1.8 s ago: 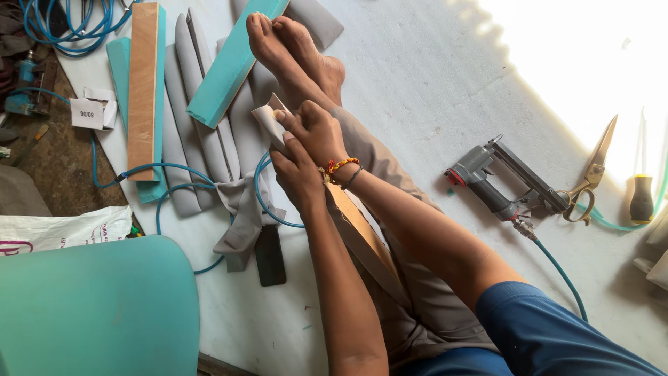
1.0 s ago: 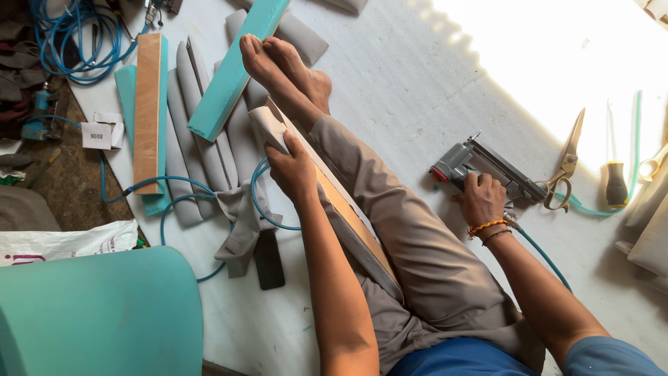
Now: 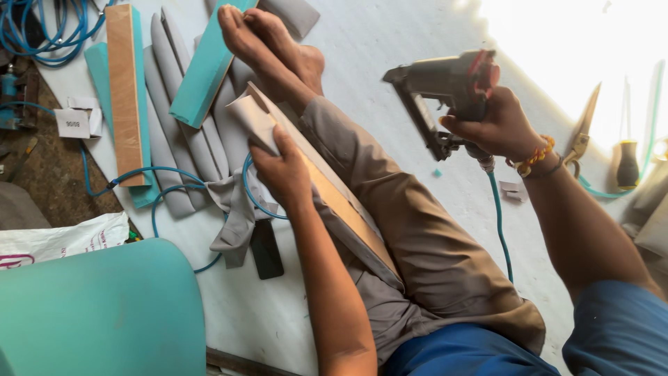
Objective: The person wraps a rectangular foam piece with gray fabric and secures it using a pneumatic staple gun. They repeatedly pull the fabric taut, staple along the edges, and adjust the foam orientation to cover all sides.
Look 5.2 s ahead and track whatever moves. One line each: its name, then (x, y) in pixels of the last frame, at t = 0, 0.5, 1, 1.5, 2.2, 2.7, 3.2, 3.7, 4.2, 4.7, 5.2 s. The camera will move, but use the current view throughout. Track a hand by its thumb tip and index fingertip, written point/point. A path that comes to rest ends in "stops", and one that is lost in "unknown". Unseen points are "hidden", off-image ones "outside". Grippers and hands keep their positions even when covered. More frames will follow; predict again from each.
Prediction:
foam and wood strip wrapped in gray fabric: (322, 188) (324, 199) (328, 198) (334, 205) (308, 184) (288, 172) (292, 178) (331, 197) (330, 203) (335, 199) (342, 199)
gray pneumatic staple gun with red cap: (444, 94) (481, 155) (521, 195) (533, 189) (533, 189) (533, 189) (533, 189) (533, 189) (509, 211) (461, 116) (335, 105)
blue air hose of the staple gun: (500, 230) (565, 321) (601, 311) (638, 300) (638, 300) (638, 300) (530, 187) outside outside (583, 309) (610, 126)
left hand: (278, 131)/(263, 131) (277, 138)/(259, 134) (279, 137)/(268, 133) (283, 138)/(268, 133) (253, 136)/(243, 135) (237, 147)/(225, 148) (252, 147)/(241, 147) (285, 142)/(276, 139) (283, 139)/(268, 140) (293, 138)/(278, 141) (301, 137)/(283, 141)
right hand: (447, 125)/(451, 114) (476, 190)/(488, 174) (479, 226)/(486, 205) (484, 239)/(474, 222) (496, 239)/(488, 231) (528, 291)/(520, 286) (605, 199)/(607, 196) (549, 220)/(556, 222) (492, 249)/(511, 234) (484, 157)/(478, 120) (370, 122)/(368, 106)

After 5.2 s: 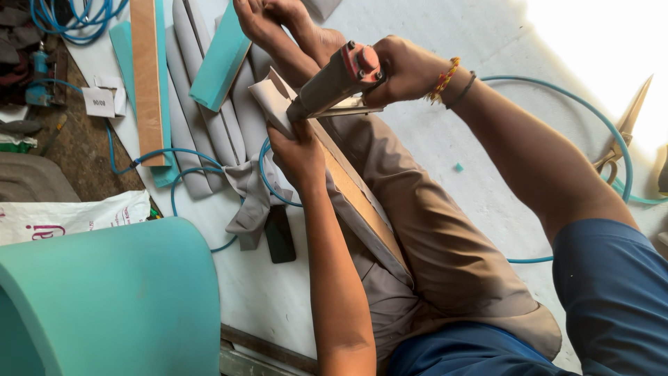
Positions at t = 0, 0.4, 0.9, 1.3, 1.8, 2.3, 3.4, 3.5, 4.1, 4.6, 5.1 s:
foam and wood strip wrapped in gray fabric: (339, 180) (340, 178) (343, 183) (345, 188) (327, 186) (333, 171) (372, 190) (364, 187) (343, 166) (345, 177) (325, 177)
gray pneumatic staple gun with red cap: (339, 84) (342, 78) (344, 79) (427, 59) (455, 91) (458, 97) stops
blue air hose of the staple gun: (605, 123) (612, 127) (615, 131) outside outside stops
left hand: (301, 115)/(284, 118) (304, 115)/(285, 117) (307, 117)/(289, 118) (305, 110)/(290, 116) (285, 148)/(275, 103) (320, 185)/(319, 161) (324, 157)/(344, 127) (325, 134)/(343, 118) (311, 128)/(297, 102) (340, 135)/(292, 101) (319, 127)/(293, 68)
right hand: (369, 104)/(369, 87) (373, 97)/(369, 83) (372, 98)/(370, 86) (429, 91)/(430, 79) (398, 126)/(400, 121) (327, 129)/(316, 131) (334, 39)/(310, 64) (324, 50)/(305, 75) (294, 55)/(292, 85) (329, 74)/(326, 99) (333, 60)/(333, 59)

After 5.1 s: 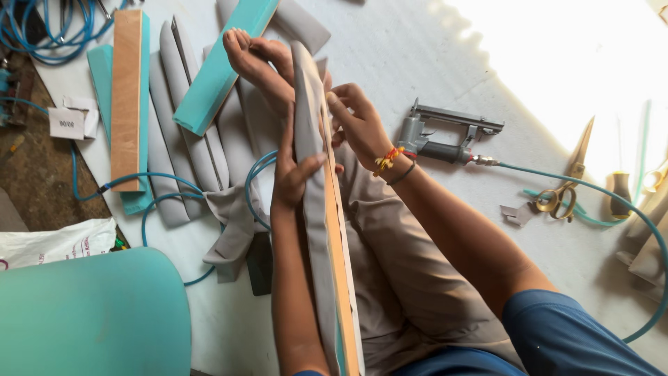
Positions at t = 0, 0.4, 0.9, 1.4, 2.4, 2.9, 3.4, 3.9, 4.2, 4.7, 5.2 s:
foam and wood strip wrapped in gray fabric: (324, 209) (335, 272) (351, 264) (363, 267) (382, 298) (392, 290) (389, 290) (396, 293) (403, 290) (414, 222) (395, 201)
left hand: (320, 161)/(294, 106) (315, 219)/(313, 196) (344, 212)/(335, 180) (359, 222)/(351, 189) (365, 237)/(379, 207) (389, 238)/(388, 205) (387, 215)/(386, 188) (417, 228)/(401, 186) (450, 220)/(417, 157) (374, 183)/(372, 126) (443, 204)/(350, 99)
right hand: (332, 100)/(330, 99) (298, 148)/(302, 164) (357, 180)/(356, 186) (372, 191)/(369, 202) (404, 202)/(403, 213) (412, 206)/(407, 218) (408, 206)/(406, 218) (419, 202)/(410, 208) (431, 160)/(421, 156) (440, 140)/(416, 120) (405, 126)/(393, 101)

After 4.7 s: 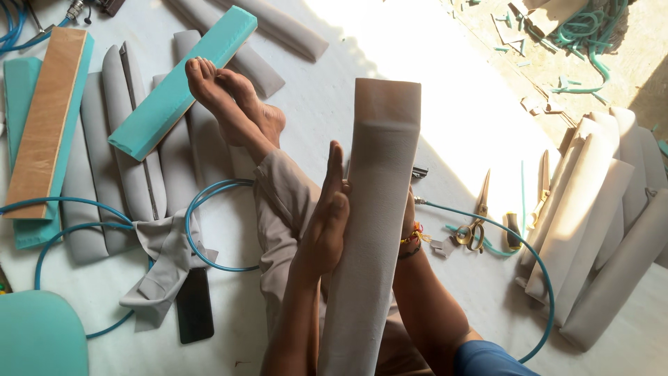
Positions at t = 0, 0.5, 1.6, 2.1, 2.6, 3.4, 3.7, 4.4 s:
foam and wood strip wrapped in gray fabric: (371, 235) (354, 215) (290, 255) (276, 242) (316, 257) (320, 278) (322, 277) (323, 272)
gray pneumatic staple gun with red cap: (419, 175) (419, 175) (419, 175) (419, 175) (419, 175) (419, 175) (419, 175) (390, 166)
left hand: (339, 195)/(334, 150) (398, 207)/(319, 123) (279, 233)/(210, 207) (291, 234)/(227, 217) (306, 230)/(247, 201) (308, 209)/(287, 182) (303, 210)/(295, 185) (309, 214)/(307, 185)
right hand: (388, 166)/(367, 151) (359, 153)/(348, 134) (244, 202)/(251, 213) (232, 192)/(239, 198) (270, 181)/(275, 184) (304, 182)/(310, 191) (304, 185)/(311, 194) (359, 183)/(370, 179)

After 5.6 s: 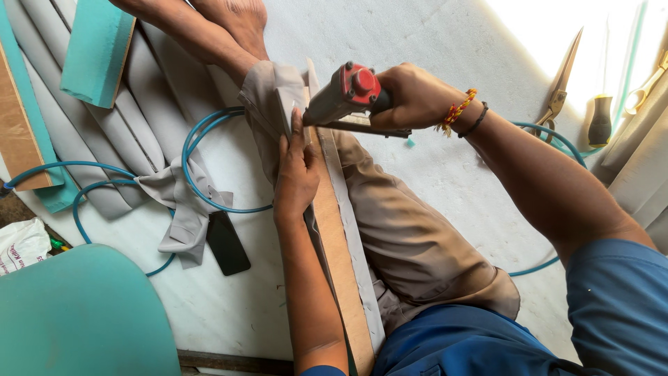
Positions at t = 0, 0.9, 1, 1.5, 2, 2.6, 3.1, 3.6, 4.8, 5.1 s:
foam and wood strip wrapped in gray fabric: (329, 219) (325, 212) (327, 215) (338, 214) (348, 216) (350, 211) (381, 250) (368, 260) outside outside
gray pneumatic staple gun with red cap: (347, 98) (446, 97) stops
blue air hose of the staple gun: (569, 146) (614, 158) stops
left hand: (310, 147)/(296, 107) (302, 135)/(269, 106) (304, 137)/(271, 109) (320, 136)/(284, 109) (393, 170)/(344, 121) (393, 236)/(318, 208) (414, 235)/(355, 227) (303, 268)/(278, 212) outside outside
right hand: (377, 119)/(372, 103) (447, 296)/(420, 282) outside (377, 249)/(365, 242) (374, 37)/(303, 8) (411, 164)/(387, 99) (330, 225)/(389, 64) (377, 92)/(266, 46) outside/(265, 203) unknown

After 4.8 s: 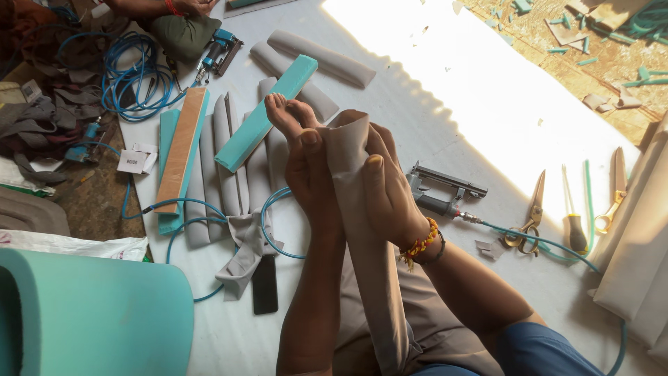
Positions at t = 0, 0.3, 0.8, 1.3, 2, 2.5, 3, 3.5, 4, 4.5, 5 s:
foam and wood strip wrapped in gray fabric: (367, 240) (372, 258) (364, 240) (362, 243) (365, 241) (368, 240) (364, 233) (357, 233) (371, 226) (378, 238) (381, 247)
gray pneumatic staple gun with red cap: (440, 192) (440, 192) (440, 192) (440, 192) (440, 192) (440, 192) (440, 192) (440, 192) (520, 206) (482, 205) (468, 195)
blue air hose of the staple gun: (579, 258) (579, 258) (579, 258) (579, 258) (579, 258) (579, 258) (579, 258) (579, 258) (602, 359) (620, 368) outside
left hand: (310, 137)/(290, 105) (314, 128)/(263, 103) (296, 131)/(314, 134) (300, 150)/(315, 161) (311, 169)/(328, 178) (310, 165)/(329, 179) (311, 154)/(316, 174) (331, 146)/(317, 172) (388, 123)/(350, 155) (411, 120)/(378, 151) (414, 116)/(384, 146)
right hand: (375, 158)/(354, 123) (345, 168)/(371, 100) (374, 227)/(377, 152) (342, 244)/(366, 180) (347, 253)/(375, 181) (331, 259)/(361, 185) (415, 183)/(427, 168) (427, 205)/(436, 199) (535, 249)/(530, 182) (517, 254)/(509, 193) (500, 232)/(496, 188)

